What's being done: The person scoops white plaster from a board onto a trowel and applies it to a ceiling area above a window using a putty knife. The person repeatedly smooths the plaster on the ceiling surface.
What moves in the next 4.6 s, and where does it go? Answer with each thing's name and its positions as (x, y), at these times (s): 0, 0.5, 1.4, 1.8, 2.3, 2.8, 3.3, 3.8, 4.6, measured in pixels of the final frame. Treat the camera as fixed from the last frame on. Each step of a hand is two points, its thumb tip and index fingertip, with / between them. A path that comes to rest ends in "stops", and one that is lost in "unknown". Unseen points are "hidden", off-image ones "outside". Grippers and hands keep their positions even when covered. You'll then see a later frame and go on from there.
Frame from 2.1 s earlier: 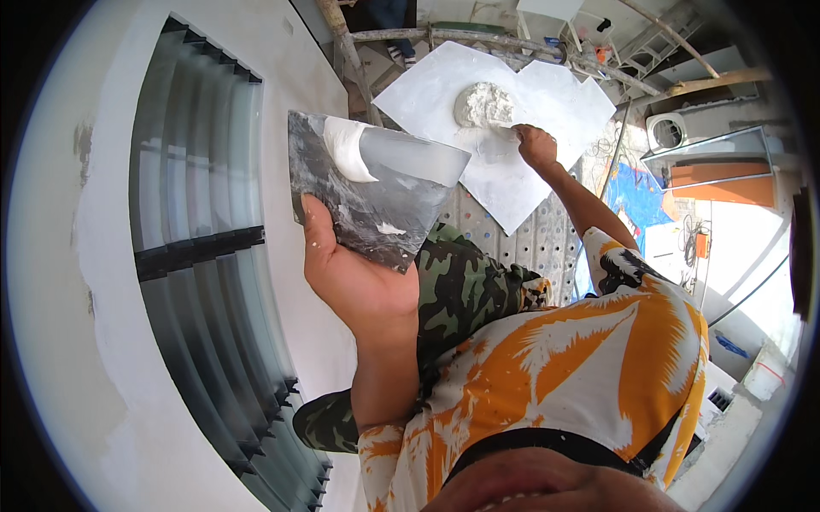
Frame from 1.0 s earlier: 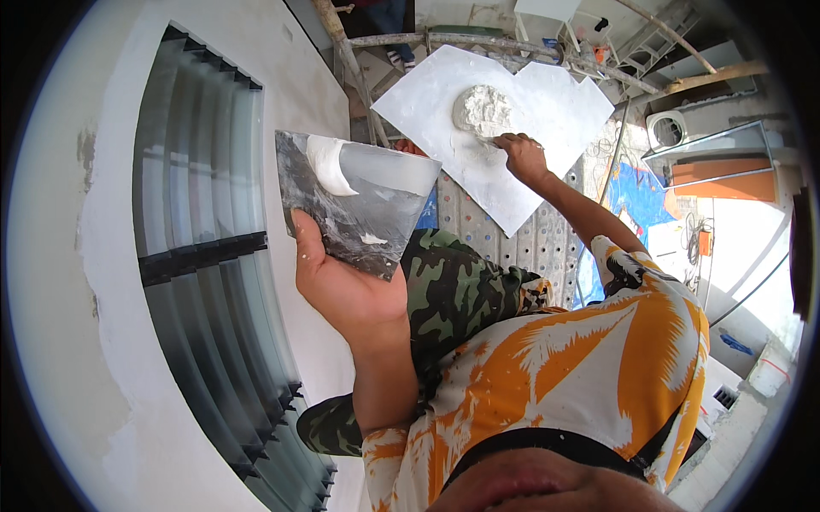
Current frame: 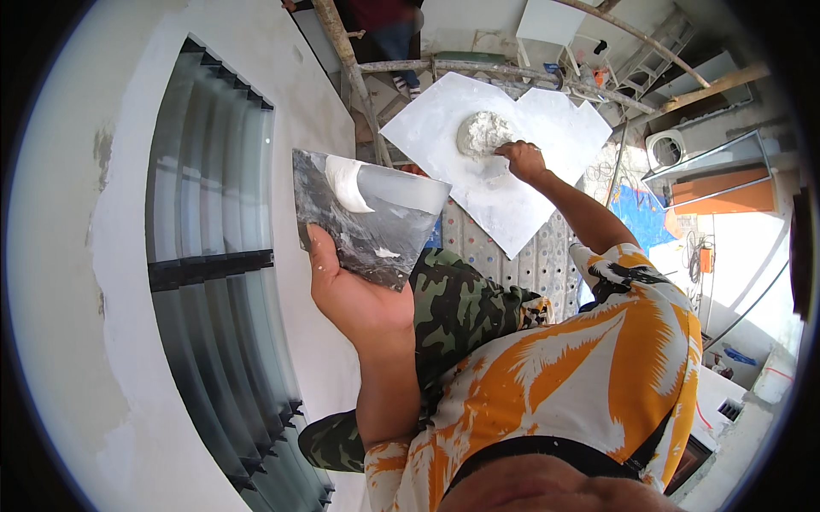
wide metal scraper blade (trowel): (365, 212) (393, 176) (295, 234) (274, 275) (235, 314) (237, 317) (249, 306) (227, 326) (224, 338)
dark metal putty knife blade: (495, 151) (535, 134) (308, 188) (266, 205) (237, 281) (232, 265) (239, 269) (238, 258) (260, 261)
left hand: (310, 226)/(328, 192) (339, 174)/(360, 149) (251, 244)/(265, 213) (238, 292)/(245, 259) (217, 346)/(209, 320) (219, 353)/(209, 331) (233, 338)/(230, 312) (213, 354)/(203, 331) (210, 365)/(200, 342)
right hand: (512, 163)/(496, 157) (544, 136)/(537, 125) (364, 207)/(304, 226) (319, 212)/(268, 250) (264, 286)/(233, 277) (254, 268)/(228, 244) (260, 277)/(234, 250) (264, 264)/(232, 236) (253, 240)/(240, 233)

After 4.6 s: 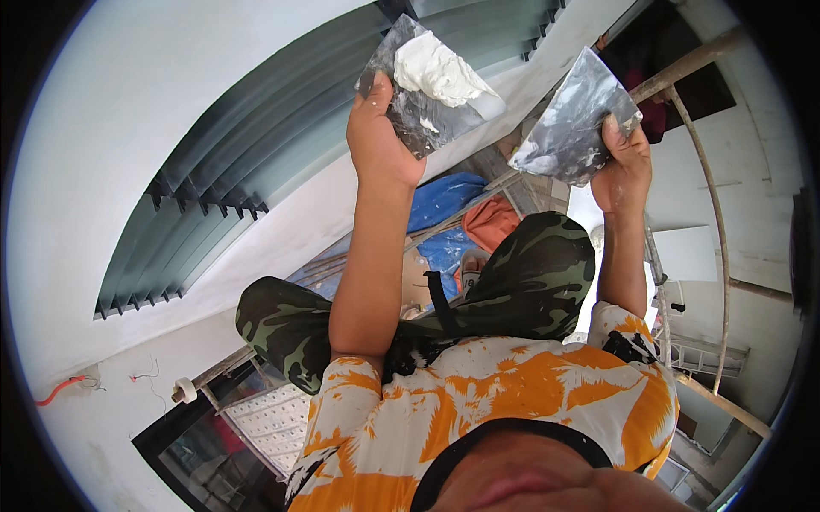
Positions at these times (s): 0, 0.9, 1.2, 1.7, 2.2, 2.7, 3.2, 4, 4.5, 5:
wide metal scraper blade (trowel): (427, 87) (372, 94) (344, 120) (210, 165) (216, 206) (227, 206) (230, 204) (192, 234) (226, 191) (204, 220)
dark metal putty knife blade: (574, 122) (518, 113) (465, 99) (505, 18) hidden hidden hidden hidden outside hidden
left hand: (382, 76)/(396, 58) (337, 68)/(345, 60) (311, 97)/(319, 91) (168, 170)/(184, 142) (178, 208)/(189, 184) (192, 201)/(204, 181) (187, 206)/(199, 179) (156, 249)/(160, 213) (183, 207)/(192, 178) (165, 236)/(169, 206)
right hand: (608, 119)/(595, 101) (543, 122)/(505, 103) (491, 128)/(441, 123) (519, 22)/(511, 4) unknown

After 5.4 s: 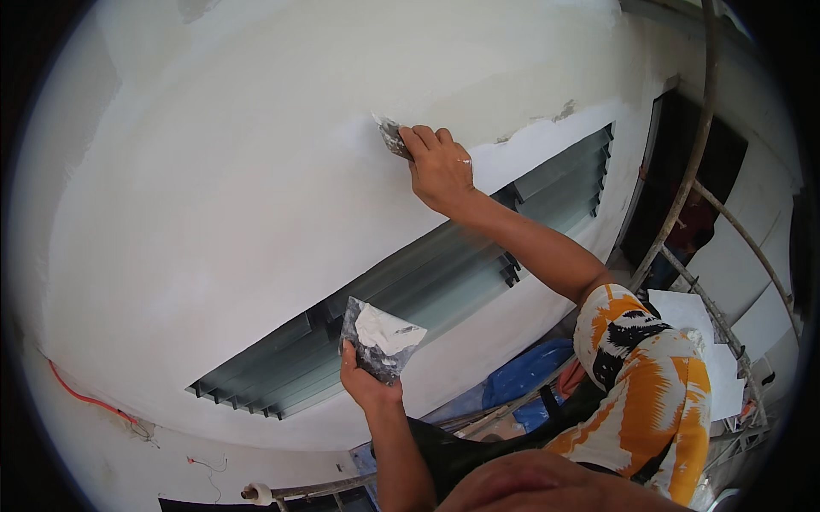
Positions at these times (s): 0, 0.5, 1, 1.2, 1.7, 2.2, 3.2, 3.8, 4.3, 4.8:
wide metal scraper blade (trowel): (379, 338) (378, 336) (386, 331) (384, 332) (382, 331) (406, 314) (389, 323) (356, 344) stops
dark metal putty knife blade: (393, 136) (524, 97) (367, 115) (365, 177) (453, 55) (412, 256) (477, 307) (509, 80) (448, 103) (516, 60)
left hand: (346, 340)/(352, 322) (346, 340)/(351, 321) (352, 333)/(360, 317) (351, 335)/(357, 319) (348, 338)/(354, 319) (382, 322)/(389, 313) (359, 325)/(358, 312) (328, 346)/(331, 329) (332, 344)/(336, 330) (333, 346)/(336, 333)
right hand: (423, 150)/(413, 119) (535, 103)/(529, 82) (379, 142)/(377, 101) (397, 187)/(383, 158) (455, 82)/(462, 55) (424, 276)/(402, 266) (495, 300)/(473, 312) (530, 98)/(525, 80) (464, 127)/(461, 96) (516, 83)/(517, 62)

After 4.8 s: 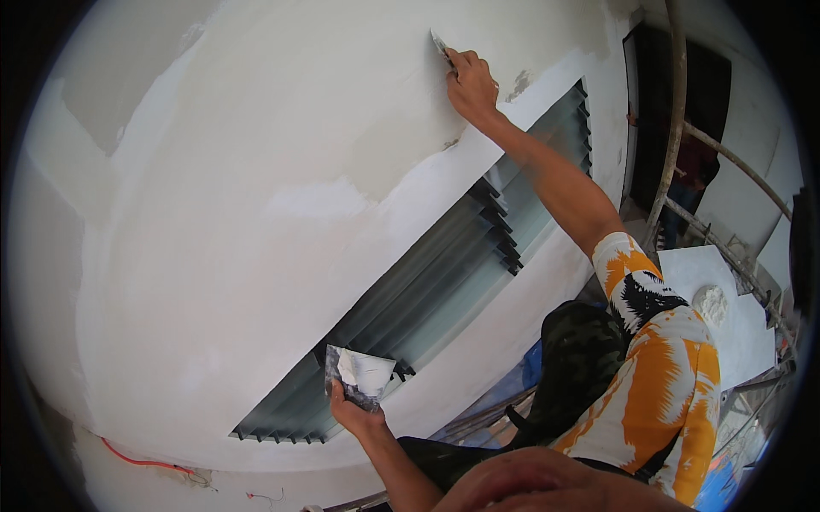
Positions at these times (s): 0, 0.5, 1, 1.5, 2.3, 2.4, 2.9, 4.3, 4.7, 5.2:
wide metal scraper blade (trowel): (359, 376) (367, 371) (369, 369) (353, 393) (364, 376) (362, 377) (358, 388) (440, 329) (410, 333) (399, 355)
dark metal putty knife blade: (443, 51) (410, 119) (323, 166) (481, 54) (292, 192) (291, 236) (488, 55) (468, 298) (526, 89) (515, 59)
left hand: (333, 379)/(336, 366) (340, 375)/(344, 360) (342, 374)/(345, 359) (330, 396)/(333, 380) (337, 383)/(339, 368) (337, 383)/(338, 368) (333, 395)/(335, 378) (444, 342)/(430, 320) (402, 353)/(397, 334) (380, 371)/(381, 360)
right hand: (451, 75)/(446, 52) (431, 136)/(420, 112) (343, 179)/(328, 150) (483, 80)/(472, 56) (310, 207)/(295, 180) (309, 243)/(286, 221) (480, 68)/(490, 53) (473, 283)/(462, 284) (526, 84)/(521, 88) (517, 81)/(515, 64)

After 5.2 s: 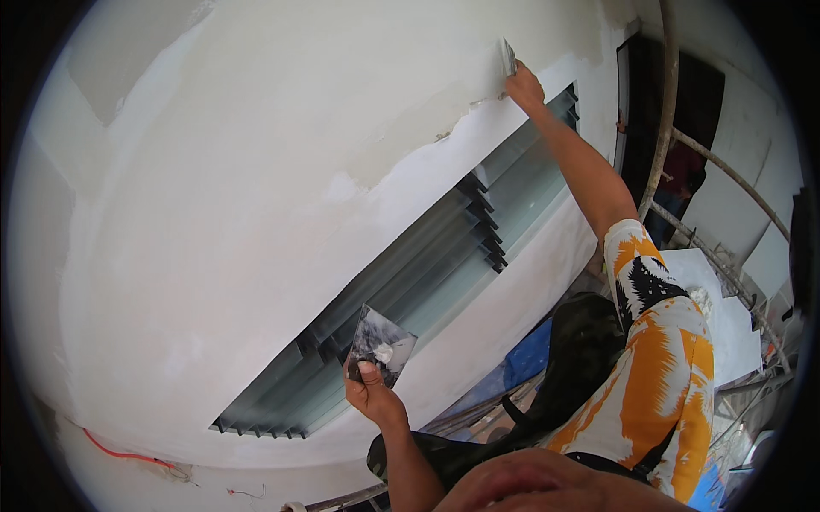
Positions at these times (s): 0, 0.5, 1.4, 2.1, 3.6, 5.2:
wide metal scraper blade (trowel): (381, 347) (384, 343) (330, 433) (336, 445) (363, 335) (368, 336)
dark metal putty knife blade: (509, 59) (386, 157) (490, 71) (466, 102) (705, 322) (690, 323)
left hand: (361, 362)/(362, 351) (352, 351)/(358, 339) (348, 431)/(327, 419) (322, 447)/(328, 438) (364, 337)/(364, 321) (360, 330)/(371, 325)
right hand: (508, 80)/(507, 63) (397, 184)/(400, 160) (514, 67)/(509, 61) (479, 90)/(478, 87) (711, 333)/(707, 322) (700, 337)/(693, 325)

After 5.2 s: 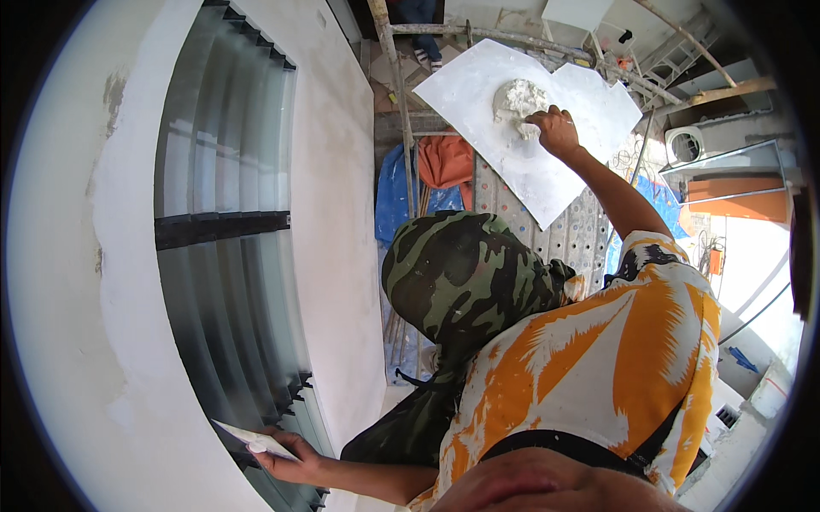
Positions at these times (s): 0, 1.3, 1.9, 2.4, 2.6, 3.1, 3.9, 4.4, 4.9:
wide metal scraper blade (trowel): (259, 443) (261, 437) (267, 419) (265, 417) (267, 412) (267, 399) (266, 403) (267, 411) (270, 395)
dark metal putty knife blade: (525, 123) (523, 155) (545, 161) (530, 131) (529, 160) (540, 132) (513, 142) (527, 150) (512, 134)
left hand: (251, 449)/(250, 434) (252, 446)/(251, 432) (252, 429)/(252, 413) (254, 426)/(252, 411) (255, 421)/(253, 405) (254, 410)/(255, 395) (253, 413)/(253, 395) (256, 419)/(255, 404) (255, 405)/(257, 391)
right hand: (549, 131)/(531, 122) (542, 165)/(527, 157) (551, 168)/(535, 154) (548, 147)/(533, 140) (545, 152)/(531, 148) (548, 150)/(534, 135) (530, 152)/(520, 141) (548, 163)/(534, 152) (538, 146)/(522, 140)

